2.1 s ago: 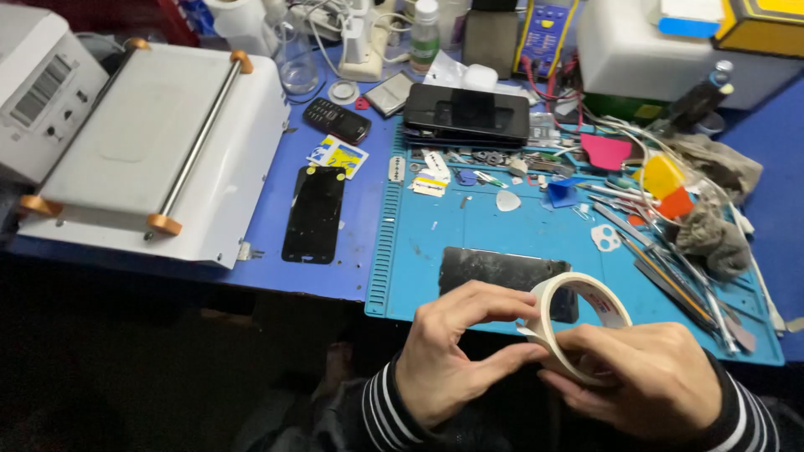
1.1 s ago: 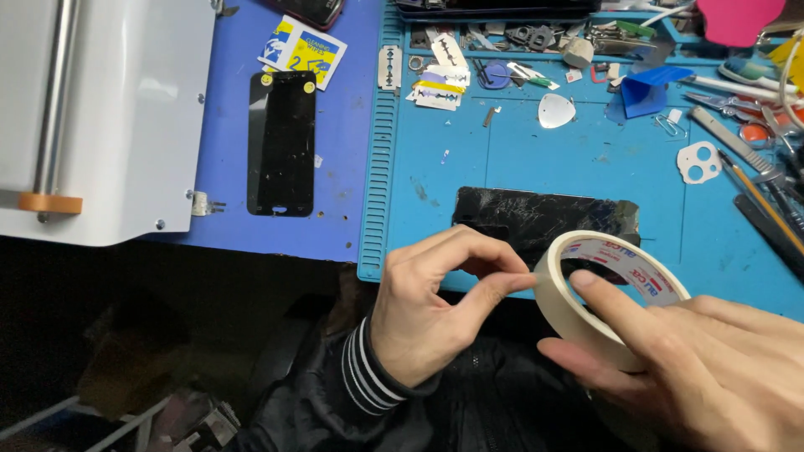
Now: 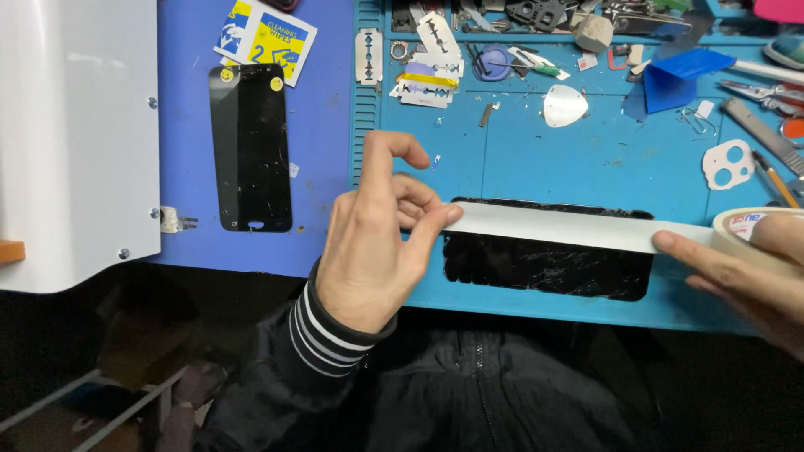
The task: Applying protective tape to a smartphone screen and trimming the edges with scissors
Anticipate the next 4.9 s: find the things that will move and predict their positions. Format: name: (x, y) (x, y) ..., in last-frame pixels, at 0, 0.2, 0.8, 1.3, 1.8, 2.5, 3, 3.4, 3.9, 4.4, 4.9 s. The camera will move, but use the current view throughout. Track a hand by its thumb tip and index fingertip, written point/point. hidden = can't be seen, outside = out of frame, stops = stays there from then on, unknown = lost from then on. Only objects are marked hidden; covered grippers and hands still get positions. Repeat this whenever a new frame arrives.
roll of white masking tape: (764, 241) (755, 233) (742, 230) (735, 227) (732, 226) (714, 222) (713, 229) hidden hidden hidden hidden
left hand: (454, 209)/(418, 169) (457, 199)/(432, 162) (454, 201)/(430, 163) (452, 201)/(429, 166) (449, 202)/(428, 170) (438, 197)/(422, 126) (523, 331)/(467, 209) (652, 370)/(628, 223) (621, 370)/(569, 207) (677, 356)/(666, 215) (677, 352)/(662, 216)
right hand: (702, 279)/(664, 211) (695, 269)/(669, 213) (692, 262)/(642, 213) (690, 260)/(640, 214) (692, 264)/(641, 206) (678, 257)/(635, 207) (677, 262)/(636, 208) (657, 257)/(635, 208) (663, 265)/(640, 205) (684, 222)/(730, 216) (670, 209)/(710, 220)

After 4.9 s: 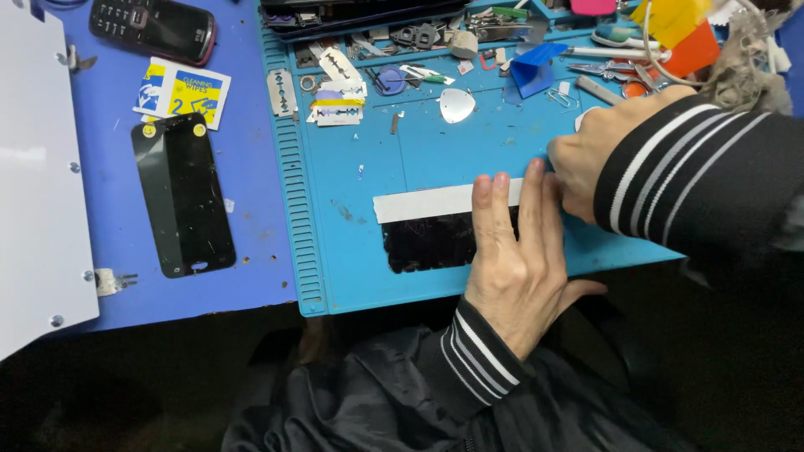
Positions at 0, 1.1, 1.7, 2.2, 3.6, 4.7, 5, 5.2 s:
roll of white masking tape: hidden hidden (671, 208) (671, 258) (666, 228) (659, 206) stops
left hand: (603, 289)/(551, 174) (532, 186)/(549, 187) (554, 183)/(561, 190) (558, 203)/(575, 161) (383, 255)/(369, 278) (379, 246)/(364, 267) stops
right hand: (562, 171)/(596, 174) (580, 175)/(614, 181) (611, 226)/(586, 222) (635, 274)/(636, 232) (666, 296)/(613, 222) (646, 247)/(579, 220) stops

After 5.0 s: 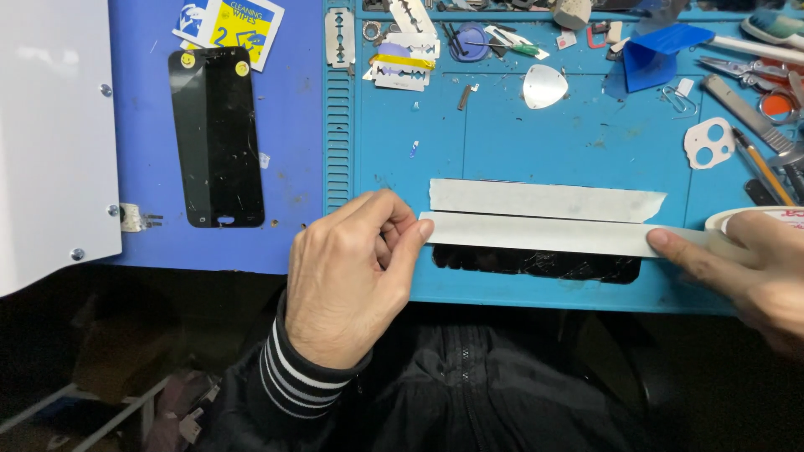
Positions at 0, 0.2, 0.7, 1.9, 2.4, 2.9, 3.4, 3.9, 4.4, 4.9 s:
roll of white masking tape: (756, 235) (756, 236) (753, 236) (751, 237) (748, 237) (748, 239) (744, 239) (774, 228) outside hidden
left hand: (423, 224)/(401, 247) (422, 224)/(400, 247) (421, 223)/(400, 245) (421, 224)/(400, 245) (418, 225)/(398, 247) (416, 226)/(396, 248) (423, 226)/(395, 249) (467, 276)/(451, 218) (681, 390)/(668, 237) (668, 361)/(703, 247)
right hand: (722, 283)/(654, 228) (727, 284)/(652, 230) (723, 288)/(652, 225) (720, 286)/(648, 219) (707, 298)/(647, 220) (715, 294)/(641, 226) (724, 282)/(642, 224) (759, 247)/(656, 214) (700, 260)/(681, 222) (710, 241)/(772, 238)

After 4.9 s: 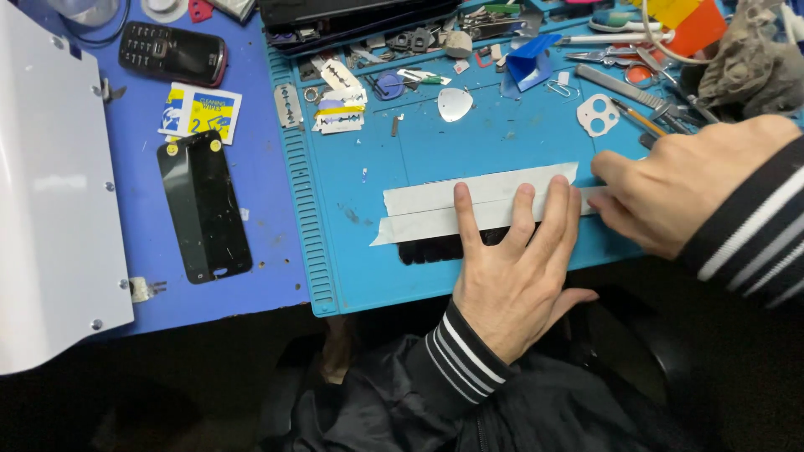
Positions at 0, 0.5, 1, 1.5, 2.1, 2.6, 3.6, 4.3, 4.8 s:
roll of white masking tape: hidden hidden hidden (701, 196) (688, 260) (587, 301) (661, 228) (649, 229) (638, 231)
left hand: (598, 300)/(575, 191) (570, 199)/(571, 197) (569, 187)/(571, 192) (583, 189)/(575, 192) (595, 246)/(575, 219) (504, 299)/(486, 319) (377, 265)/(371, 284) (380, 257)/(368, 277) (381, 257)/(370, 277)
right hand: (597, 191)/(642, 178) (601, 188)/(638, 183) (604, 182)/(642, 190) (616, 229)/(607, 241) (631, 299)/(632, 236) (542, 347)/(515, 278) (641, 277)/(592, 237) (634, 266)/(584, 229) (624, 273)/(573, 235)

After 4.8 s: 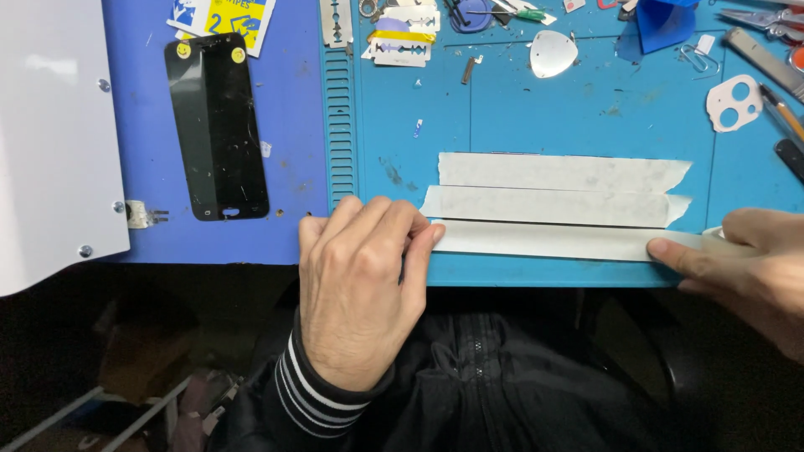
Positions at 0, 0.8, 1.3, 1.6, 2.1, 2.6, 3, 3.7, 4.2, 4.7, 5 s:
roll of white masking tape: (731, 242) (726, 244) hidden hidden hidden hidden hidden hidden hidden outside outside
left hand: (434, 227)/(417, 248) (434, 226)/(415, 251) (430, 226)/(414, 248) (429, 225)/(411, 249) (437, 223)/(411, 248) (483, 307)/(463, 249) (604, 358)/(574, 234) (583, 359)/(557, 241) (648, 338)/(701, 235) (663, 294)/(701, 231) (704, 354)/(685, 243)
right hand: (694, 285)/(646, 230) (694, 290)/(648, 230) (673, 276)/(636, 238) (672, 278)/(639, 235) (679, 280)/(641, 234) (679, 271)/(677, 259) (661, 254)/(713, 262) (680, 266)/(723, 259) (692, 224)/(770, 236) (722, 225)/(750, 227) (716, 233)/(765, 242)

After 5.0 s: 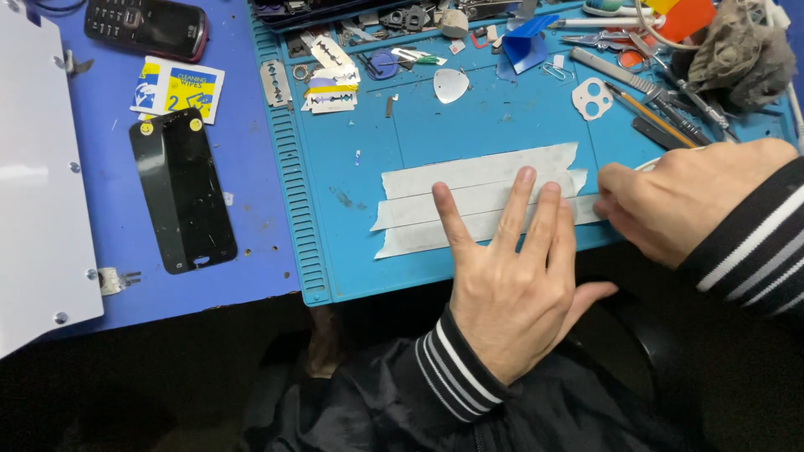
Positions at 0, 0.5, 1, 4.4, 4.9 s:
roll of white masking tape: (666, 173) (704, 180) (699, 196) hidden hidden
smartphone with cracked black screen: (479, 201) (479, 201) (479, 201) (327, 128) (433, 221)
left hand: (614, 291)/(566, 204) (588, 191)/(582, 194) (593, 200)/(581, 200) (328, 89)/(254, 32) (419, 127)/(452, 90)
right hand: (604, 201)/(642, 200) (618, 192)/(648, 216) (626, 213)/(612, 227) outside outside

